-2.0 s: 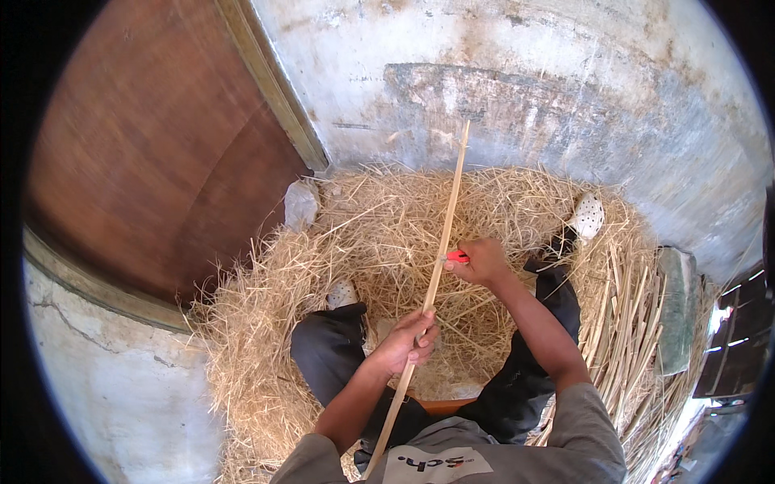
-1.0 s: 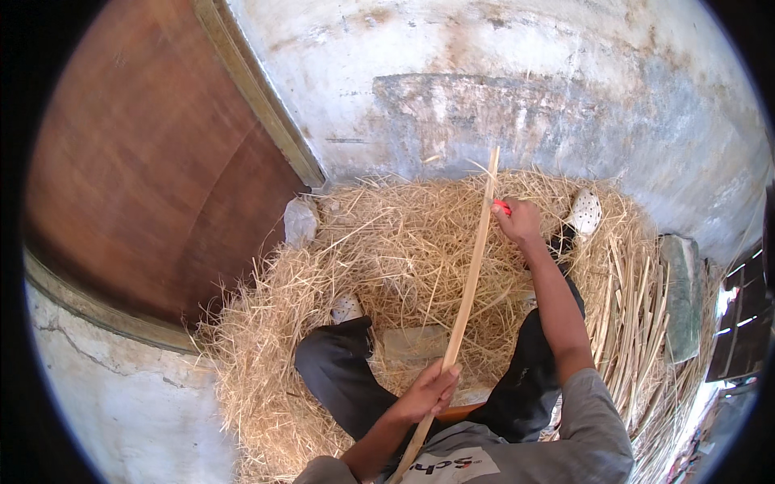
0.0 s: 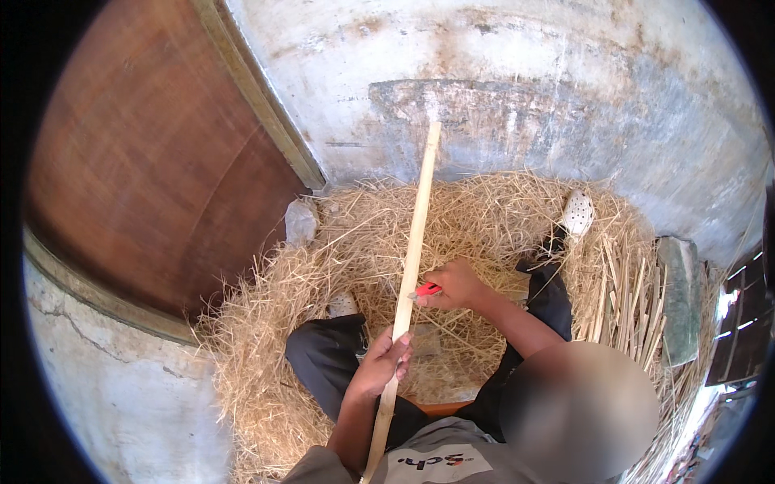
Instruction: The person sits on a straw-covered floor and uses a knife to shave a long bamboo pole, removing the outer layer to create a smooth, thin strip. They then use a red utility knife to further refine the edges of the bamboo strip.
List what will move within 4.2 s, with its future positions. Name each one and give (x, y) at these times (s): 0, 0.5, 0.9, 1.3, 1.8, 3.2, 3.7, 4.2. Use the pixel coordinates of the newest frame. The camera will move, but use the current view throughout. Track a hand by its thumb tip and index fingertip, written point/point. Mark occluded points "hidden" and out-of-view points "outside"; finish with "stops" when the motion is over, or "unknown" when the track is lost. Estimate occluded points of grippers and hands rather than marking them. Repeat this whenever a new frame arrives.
long bamboo strip: (404, 305) (402, 306) (410, 311) (415, 320) (447, 327) (416, 304) (441, 320) (407, 298)
red utility knife: (427, 289) (426, 291) (438, 272) (440, 265) (505, 193) (444, 251) (494, 193) (440, 272)
left hand: (407, 336)/(410, 339) (405, 337)/(409, 340) (415, 348)/(418, 350) (416, 362)/(417, 366) (439, 379)/(443, 368) (422, 333)/(420, 336) (435, 359)/(436, 357) (413, 329)/(415, 328)
right hand: (418, 301)/(436, 287) (415, 305)/(438, 286) (427, 279)/(450, 264) (431, 262)/(449, 258) (495, 187)/(503, 197) (429, 267)/(455, 251) (478, 186)/(490, 199) (428, 283)/(451, 271)

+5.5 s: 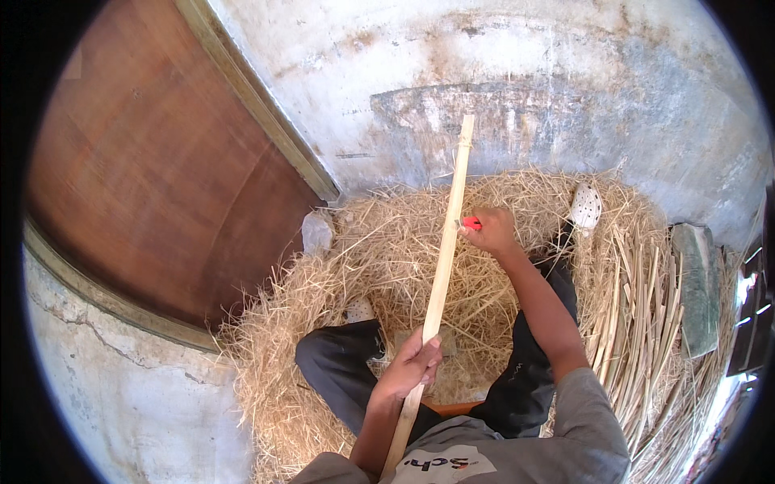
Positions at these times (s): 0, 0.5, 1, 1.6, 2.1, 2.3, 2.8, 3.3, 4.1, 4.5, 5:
long bamboo strip: (436, 302) (466, 313) (426, 289) (431, 291) (434, 295) (449, 309) (450, 308) (434, 286) (450, 299) (459, 301) (451, 297)
red utility knife: (471, 224) (523, 182) (455, 279) (458, 255) (457, 258) (488, 202) (499, 204) (468, 239) (488, 212) (509, 180) (490, 184)
left hand: (438, 341)/(441, 342) (460, 358)/(464, 351) (430, 322)/(433, 322) (434, 331)/(436, 333) (435, 336)/(436, 341) (443, 354)/(447, 358) (448, 354)/(450, 352) (439, 320)/(440, 319) (449, 341)/(450, 340) (459, 354)/(461, 351) (447, 340)/(452, 335)
right hand: (455, 230)/(476, 229) (512, 172)/(517, 185) (442, 292)/(458, 274) (442, 260)/(463, 249) (444, 257)/(470, 248) (475, 203)/(490, 207) (486, 197)/(495, 217) (447, 258)/(469, 251) (468, 225)/(490, 226) (500, 171)/(504, 180) (485, 183)/(486, 212)

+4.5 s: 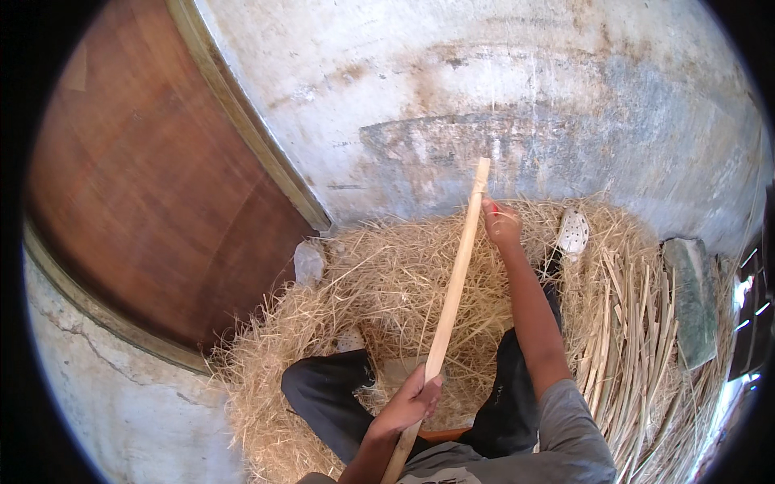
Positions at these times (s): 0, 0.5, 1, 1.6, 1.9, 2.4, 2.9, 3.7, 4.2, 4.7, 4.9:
long bamboo strip: (443, 330) (435, 327) (407, 322) (419, 327) (422, 330) (440, 339) (415, 321) (419, 331) (430, 335) (421, 326) (419, 325)
red utility knife: (494, 209) (474, 214) (429, 285) (447, 258) (453, 256) (492, 217) (437, 297) (450, 264) (474, 250) (447, 273) (442, 283)
left hand: (444, 381)/(446, 379) (432, 368)/(438, 363) (413, 356)/(413, 338) (414, 370)/(406, 341) (414, 373)/(409, 342) (432, 389)/(427, 359) (416, 360)/(405, 336) (420, 365)/(409, 342) (424, 370)/(418, 349) (418, 359)/(410, 337) (418, 361)/(409, 341)
right hand: (484, 201)/(490, 209) (470, 213)/(471, 242) (415, 298)/(444, 290) (426, 272)/(450, 271) (431, 267)/(453, 268) (477, 211)/(488, 229) (423, 309)/(451, 294) (436, 274)/(461, 263) (453, 249)/(467, 253) (427, 290)/(449, 281) (428, 291)/(448, 281)

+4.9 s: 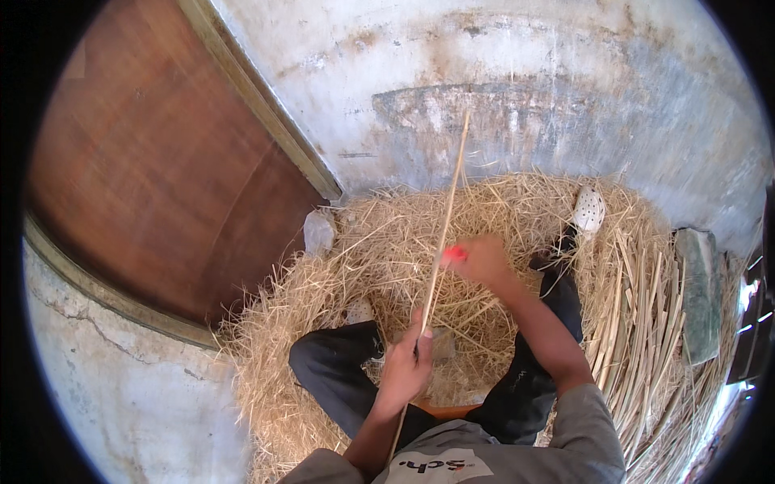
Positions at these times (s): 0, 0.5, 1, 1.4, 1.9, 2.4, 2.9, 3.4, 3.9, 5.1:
long bamboo strip: (430, 298) (444, 305) (455, 320) (426, 307) (423, 312) (413, 306) (411, 313) stops
red utility knife: (454, 254) (484, 219) (512, 185) (457, 253) (452, 237) (433, 270) (436, 259) (430, 280) stops
left hand: (429, 335)/(419, 314) (437, 347)/(430, 321) (445, 366)/(439, 341) (424, 330)/(428, 313) (416, 334)/(420, 319) (413, 325)/(418, 310) (415, 341)/(421, 330) (411, 337)/(414, 319) stops
right hand: (440, 263)/(460, 253) (460, 232)/(480, 232) (498, 176)/(507, 195) (442, 259)/(465, 255) (430, 256)/(455, 253) (418, 287)/(445, 269) (430, 251)/(451, 250) (418, 292)/(439, 279) (419, 281)/(444, 273) (422, 288)/(449, 275)

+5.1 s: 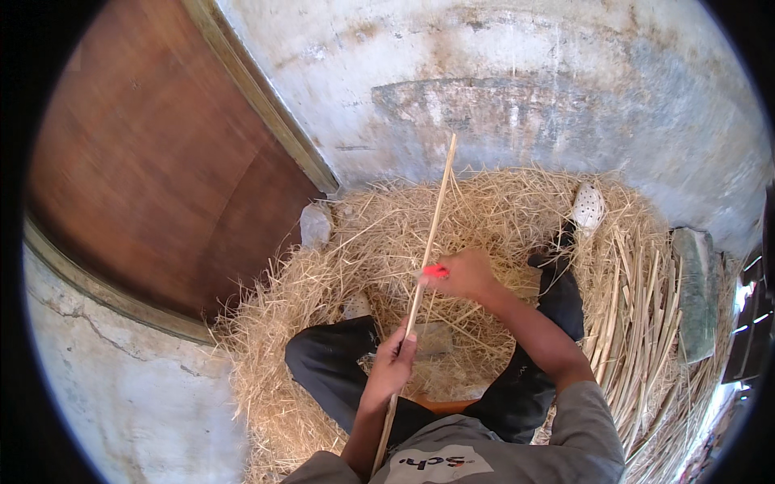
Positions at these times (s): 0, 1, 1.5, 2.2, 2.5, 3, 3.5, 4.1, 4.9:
long bamboo strip: (414, 307) (411, 317) (419, 315) (440, 329) (424, 312) (426, 310) (419, 317) stops
red utility knife: (435, 272) (432, 287) (449, 256) (494, 202) (446, 274) (461, 236) (445, 271) (449, 265) (443, 267)
left hand: (415, 335)/(413, 315) (414, 342)/(408, 322) (420, 346)/(415, 325) (433, 370)/(428, 345) (419, 344)/(419, 323) (420, 349)/(418, 325) (417, 354)/(414, 331) (416, 358)/(412, 335) (412, 360)/(409, 333)
right hand: (423, 282)/(450, 269) (422, 287)/(446, 283) (434, 271)/(460, 261) (479, 199)/(496, 217) (432, 281)/(455, 272) (438, 254)/(463, 254) (435, 267)/(456, 264) (434, 264)/(454, 265) (426, 284)/(451, 273)

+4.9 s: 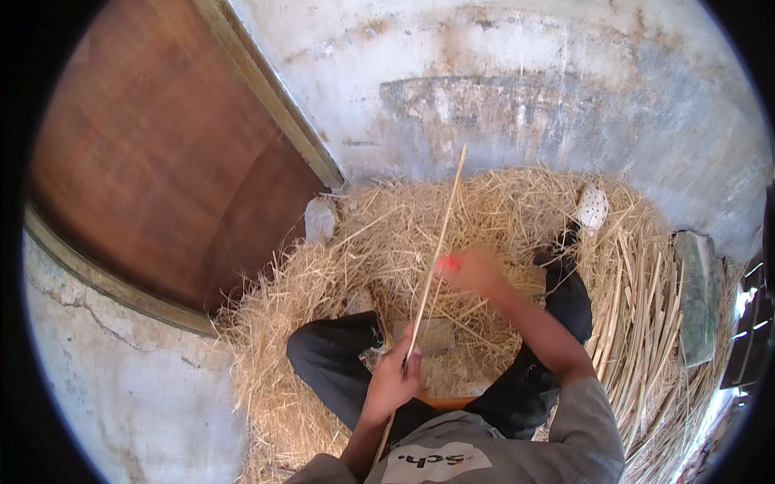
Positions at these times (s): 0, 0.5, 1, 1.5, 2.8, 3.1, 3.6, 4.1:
long bamboo strip: (420, 312) (422, 318) (427, 313) (423, 304) (432, 310) (439, 310) (424, 298) (425, 299)
red utility knife: (448, 264) (452, 255) (450, 269) (449, 259) (472, 219) (486, 212) (444, 267) (446, 267)
left hand: (416, 355)/(413, 328) (417, 359)/(414, 332) (423, 352)/(420, 325) (418, 344)/(415, 322) (429, 357)/(427, 334) (429, 352)/(433, 331) (417, 330)/(422, 311) (419, 333)/(421, 313)
right hand: (431, 280)/(455, 270) (439, 259)/(463, 251) (434, 277)/(455, 265) (434, 271)/(459, 267) (465, 216)/(486, 224) (472, 213)/(489, 223) (429, 284)/(458, 274) (431, 282)/(458, 267)

